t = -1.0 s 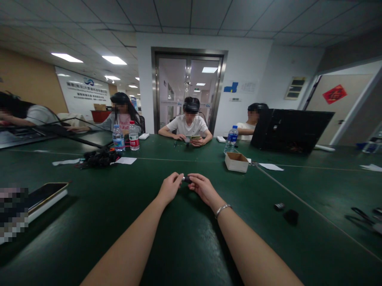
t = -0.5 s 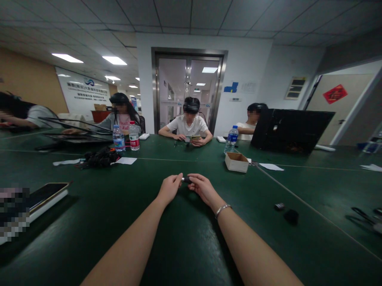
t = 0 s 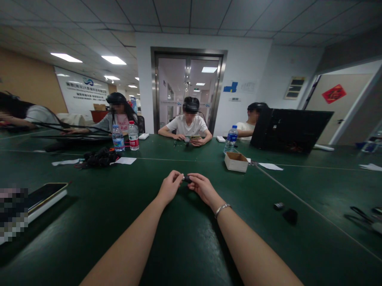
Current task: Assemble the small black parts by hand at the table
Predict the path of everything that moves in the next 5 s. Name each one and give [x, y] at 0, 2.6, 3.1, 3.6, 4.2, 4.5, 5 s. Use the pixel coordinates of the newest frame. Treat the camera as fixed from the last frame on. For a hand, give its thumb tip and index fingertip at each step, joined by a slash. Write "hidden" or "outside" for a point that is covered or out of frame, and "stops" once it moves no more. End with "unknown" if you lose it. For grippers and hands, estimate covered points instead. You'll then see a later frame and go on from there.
small silver-tipped connector: [182, 176] [81, 196] [81, 195] [78, 198] [64, 192] [65, 194] [67, 198]
black plastic housing: [290, 215] [290, 215] [290, 215] [289, 214] [231, 200] [188, 193] [184, 192]
small silver-tipped connector: [279, 206] [279, 206] [279, 206] [279, 206] [227, 196] [210, 193] [182, 188]
left hand: [182, 175]/[182, 178] [83, 198]/[81, 198] [82, 197]/[81, 196] [78, 197]/[77, 198] [74, 197]/[68, 203] [73, 197]/[77, 192] [93, 194]/[94, 185]

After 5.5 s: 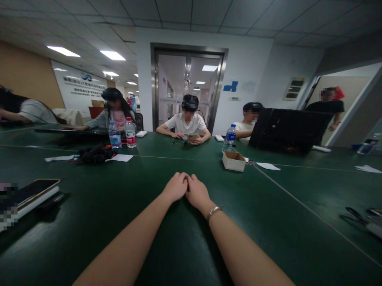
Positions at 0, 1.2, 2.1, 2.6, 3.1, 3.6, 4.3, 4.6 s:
left hand: [185, 181]/[188, 178] [182, 177]/[186, 173] [183, 172]/[182, 178] [183, 171]/[181, 179] [182, 170]/[179, 181] [184, 175]/[183, 173] [181, 173]/[181, 180] [180, 173]/[180, 182]

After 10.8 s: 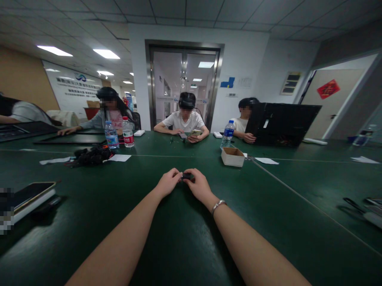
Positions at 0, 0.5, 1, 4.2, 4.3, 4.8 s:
black plastic housing: [44, 208] [44, 208] [44, 208] hidden hidden [175, 183]
black plastic housing: [189, 176] [188, 177] [186, 181] hidden [278, 212] [278, 212]
small silver-tipped connector: [181, 176] [180, 177] hidden hidden hidden [261, 199]
left hand: [182, 171]/[181, 179] [181, 170]/[181, 181] [181, 171]/[182, 181] [168, 178]/[168, 178] [169, 178]/[170, 178] [174, 170]/[174, 169]
right hand: [186, 180]/[183, 175] [185, 180]/[183, 175] [181, 184]/[182, 180] [270, 188]/[275, 188] [269, 186]/[273, 182] [172, 187]/[175, 185]

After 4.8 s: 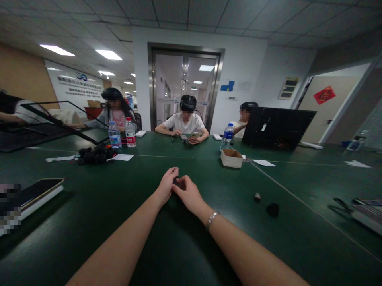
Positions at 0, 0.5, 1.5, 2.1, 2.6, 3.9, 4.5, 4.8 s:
black plastic housing: [178, 181] [173, 177] [173, 178] [173, 178] [175, 177] [190, 175] stops
small silver-tipped connector: [257, 197] [257, 197] hidden [283, 210] stops
left hand: [177, 169]/[177, 168] [172, 169]/[174, 169] [172, 169]/[175, 170] [173, 169]/[175, 170] [175, 167]/[177, 169] [186, 169]/[183, 175] [186, 170]/[183, 176] [184, 168]/[182, 180]
right hand: [175, 185]/[178, 184] [184, 176]/[186, 176] unknown

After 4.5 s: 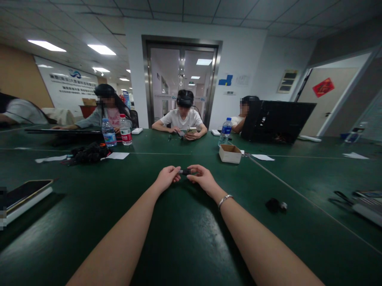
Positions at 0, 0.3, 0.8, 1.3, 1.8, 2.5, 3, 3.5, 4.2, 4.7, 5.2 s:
left hand: [182, 166]/[179, 173] [180, 165]/[178, 177] [185, 172]/[181, 171] [182, 168]/[178, 181] [185, 174]/[182, 174] [181, 167]/[178, 181] [184, 174]/[182, 169] [182, 168]/[182, 173] [183, 172]/[182, 177] stops

